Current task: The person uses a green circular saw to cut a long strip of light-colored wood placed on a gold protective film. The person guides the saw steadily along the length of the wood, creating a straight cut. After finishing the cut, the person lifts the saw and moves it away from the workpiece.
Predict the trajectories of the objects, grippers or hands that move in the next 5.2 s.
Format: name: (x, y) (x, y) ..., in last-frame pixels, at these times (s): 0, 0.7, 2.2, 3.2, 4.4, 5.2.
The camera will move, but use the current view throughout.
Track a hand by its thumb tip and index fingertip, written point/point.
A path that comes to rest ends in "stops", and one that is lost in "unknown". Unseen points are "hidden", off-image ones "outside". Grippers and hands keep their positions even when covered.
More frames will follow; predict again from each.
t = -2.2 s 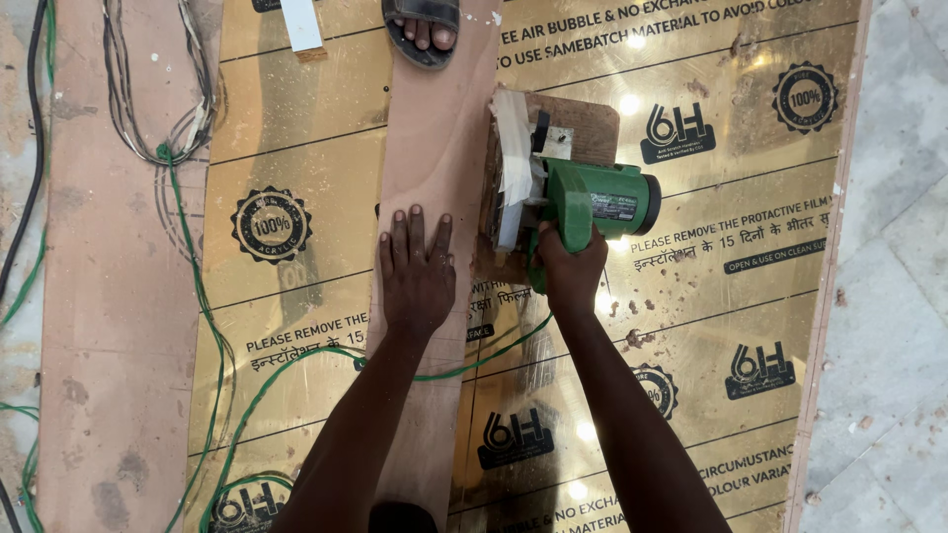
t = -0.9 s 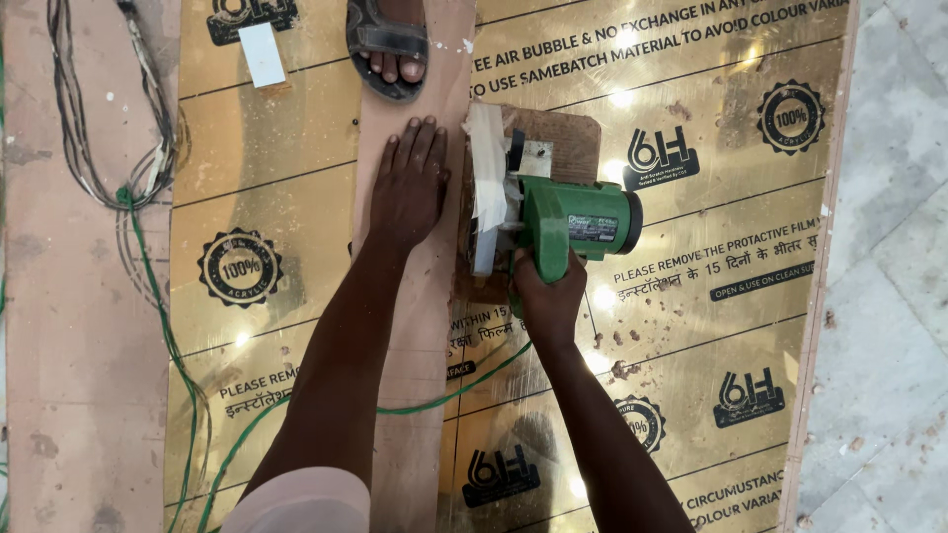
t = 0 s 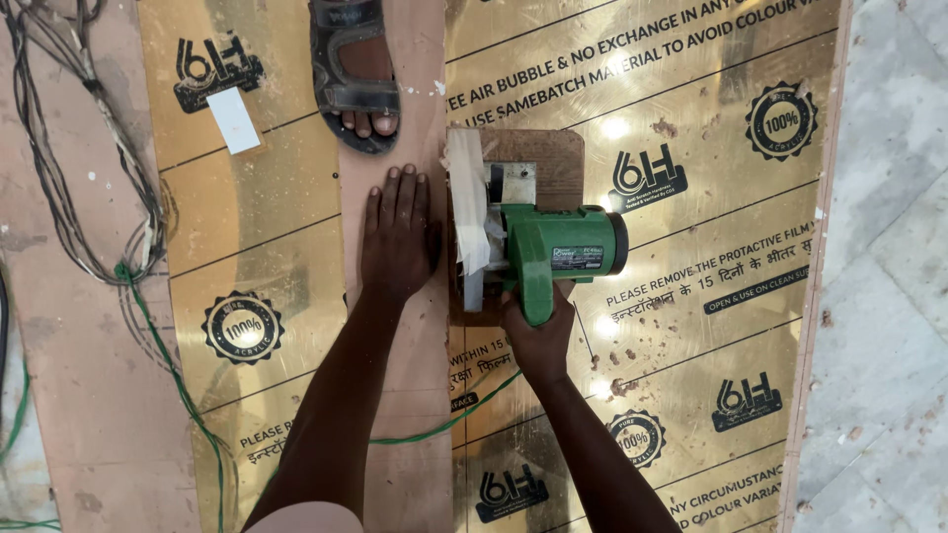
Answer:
green circular saw: (529, 232) (525, 215) (516, 210) (525, 190) (526, 162) (527, 150)
left hand: (434, 222)/(419, 174) (436, 217)/(419, 171) (433, 225)/(415, 175) (419, 118)/outside (412, 116)/outside (412, 89)/outside
right hand: (506, 297)/(511, 300) (505, 289)/(511, 290) (505, 283)/(509, 288) (503, 259)/(510, 255) (505, 234)/(511, 232) (504, 219)/(508, 219)

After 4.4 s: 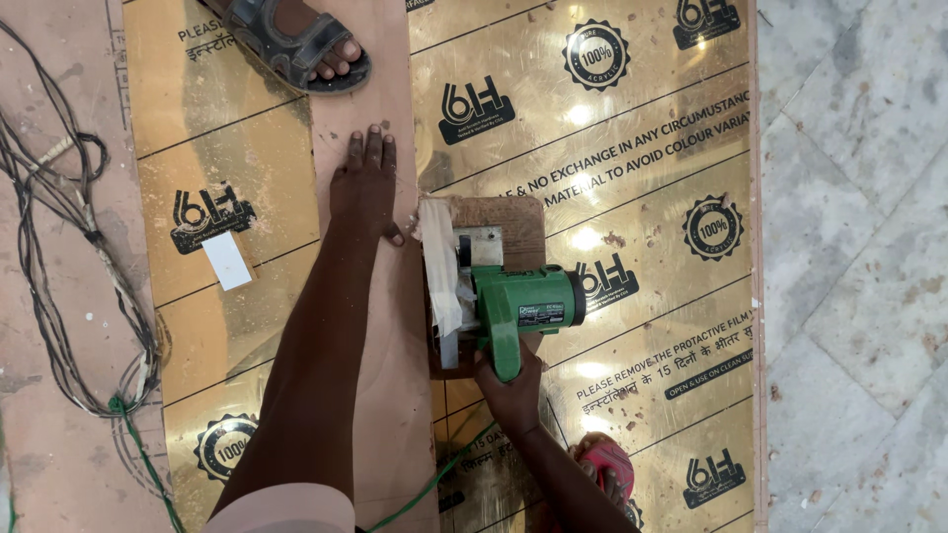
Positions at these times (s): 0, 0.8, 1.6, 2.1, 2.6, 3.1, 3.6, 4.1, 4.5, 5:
green circular saw: (495, 290) (495, 281) (495, 268) (495, 257) (495, 250) (494, 240) (492, 230) (493, 221) (492, 214) (492, 207)
left hand: (392, 243)/(387, 136) (391, 216)/(390, 126) (395, 241)/(386, 136) (392, 239)/(386, 137) (387, 227)/(387, 135) (386, 217)/(389, 134) (386, 228)/(386, 140) (385, 200)/(388, 139) (390, 234)/(387, 138) (392, 232)/(388, 139)
right hand: (480, 356)/(485, 353) (478, 345)/(482, 344) (476, 330)/(481, 329) (477, 317)/(481, 318) (477, 308)/(481, 307) (477, 297)/(481, 296) (475, 286)/(481, 289) (475, 279)/(481, 282) (474, 271)/(478, 273) (474, 262)/(480, 264)

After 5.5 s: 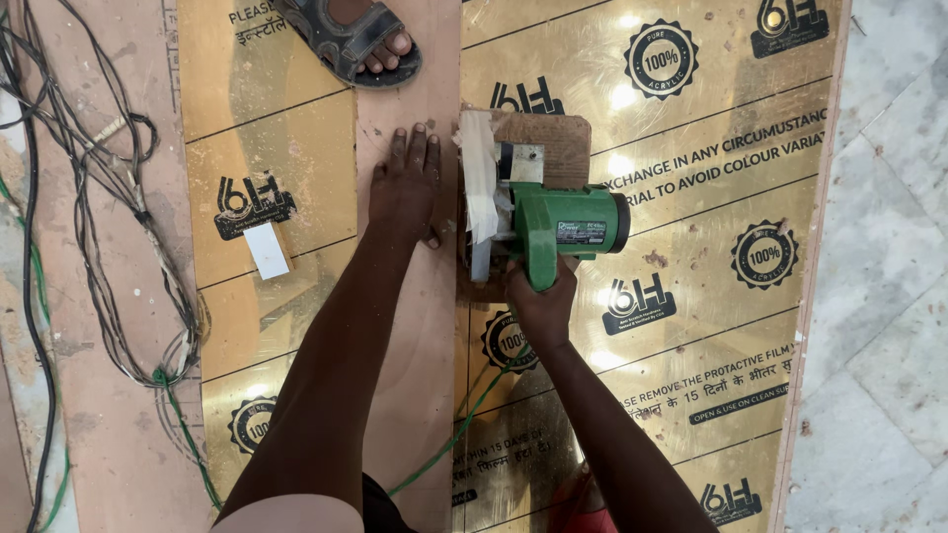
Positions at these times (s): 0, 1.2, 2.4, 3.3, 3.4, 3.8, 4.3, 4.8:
green circular saw: (536, 212) (537, 188) (538, 162) (540, 134) (540, 130) (537, 121) (530, 109) (533, 95)
right hand: (510, 265)/(517, 270) (511, 242)/(516, 244) (512, 212)/(517, 214) (514, 186)/(518, 182) (514, 183)/(518, 177) (515, 176)/(520, 174) (517, 161)/(520, 167) (524, 146)/(526, 154)

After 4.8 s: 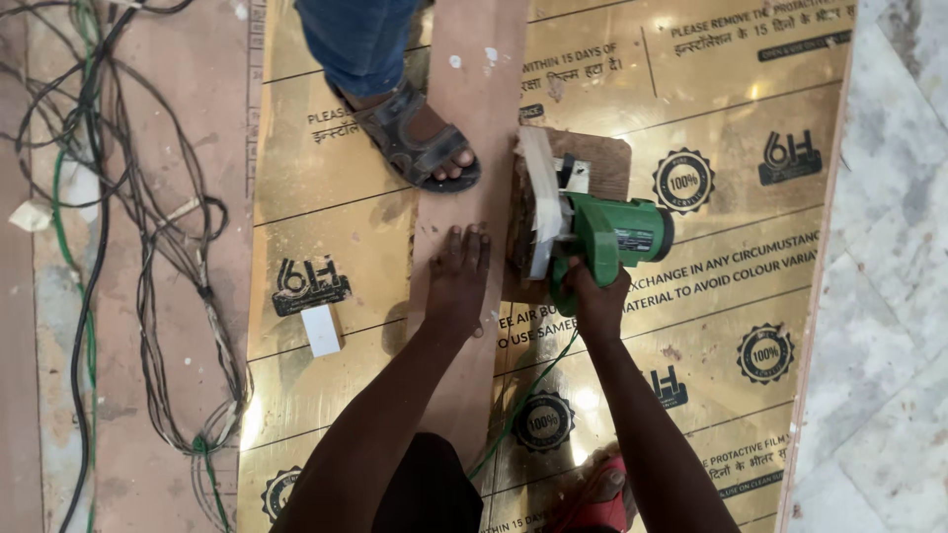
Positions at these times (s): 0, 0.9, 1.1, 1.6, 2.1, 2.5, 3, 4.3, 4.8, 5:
green circular saw: (584, 221) (575, 204) (578, 202) (589, 187) (591, 182) (593, 176) (594, 166) (596, 155) (602, 152) (602, 149)
left hand: (475, 328)/(482, 236) (473, 262)/(474, 245) (479, 183)/(477, 164) (493, 96)/(496, 64) (494, 132)/(501, 56) (494, 133)/(500, 55) (492, 98)/(492, 53) (494, 144)/(498, 51) stops
right hand: (573, 263)/(573, 268) (577, 242)/(576, 243) (577, 238)/(575, 239) (578, 232)/(578, 237) (577, 228)/(581, 232) (577, 221)/(580, 224) (578, 212)/(582, 217) (581, 196)/(583, 202) (582, 188)/(584, 192) (581, 185)/(584, 189)

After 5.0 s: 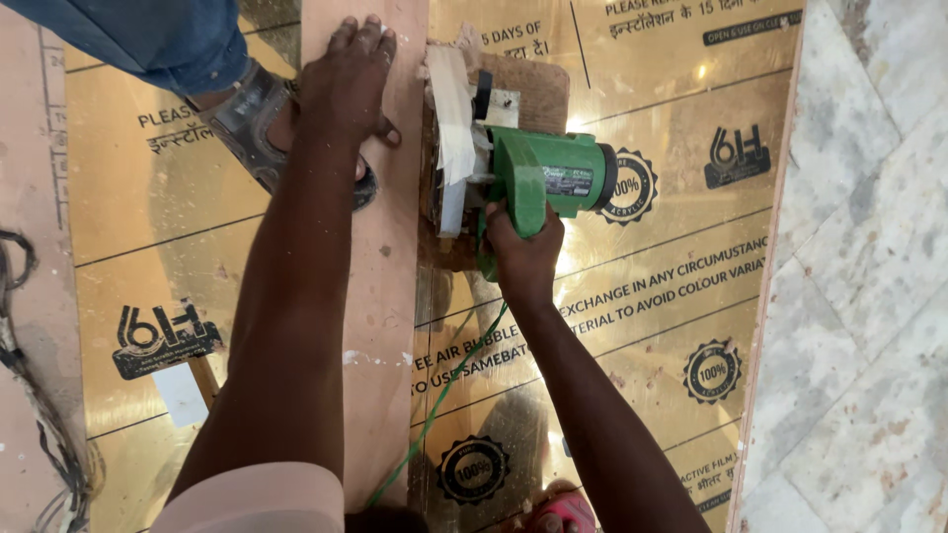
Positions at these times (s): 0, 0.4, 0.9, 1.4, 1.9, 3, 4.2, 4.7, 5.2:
green circular saw: (514, 160) (515, 153) (514, 142) (514, 131) (516, 124) (521, 105) (523, 67) (523, 53) (522, 37)
green power cord: (424, 431) (424, 431) (424, 431) (424, 431) (409, 404) (255, 128) (201, 154) stops
left hand: (390, 141)/(388, 29) (390, 143)/(390, 31) (393, 143)/(389, 28) (388, 137)/(387, 28) (451, 345)/(429, 312) (352, 166)/(379, 134) (386, 78)/outside stops
right hand: (490, 206)/(494, 210) (490, 201)/(494, 207) (492, 187)/(496, 194) (493, 178)/(497, 183) (493, 171)/(496, 178) (496, 151)/(498, 159) (496, 122)/(501, 133) (496, 106)/(500, 120) (498, 93)/(502, 103)

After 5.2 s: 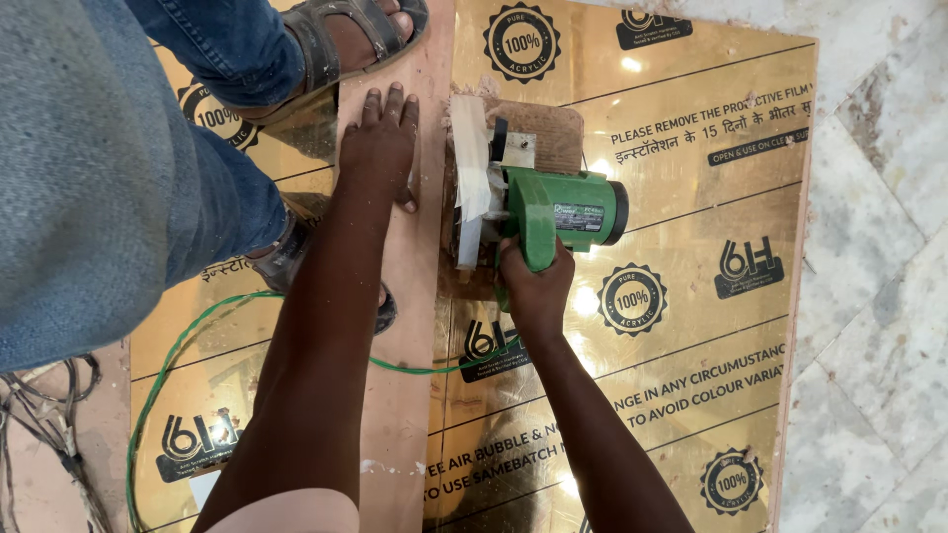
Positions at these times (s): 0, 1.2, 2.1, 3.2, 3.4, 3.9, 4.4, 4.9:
green circular saw: (527, 195) (528, 167) (521, 150) (511, 119) (510, 113) (503, 102) (503, 92) (493, 74)
left hand: (404, 209)/(411, 95) (400, 206)/(411, 93) (412, 139)/(419, 92) (421, 126)/(424, 82) (422, 127)/(426, 84) (423, 130)/(422, 84) (433, 138)/(431, 88) (435, 134)/(434, 85)
right hand: (505, 243)/(509, 251) (509, 209)/(513, 214) (511, 184)/(513, 189) (510, 148)/(510, 154) (512, 143)/(510, 149) (511, 130)/(511, 135) (514, 119)/(517, 112) (510, 102)/(509, 95)

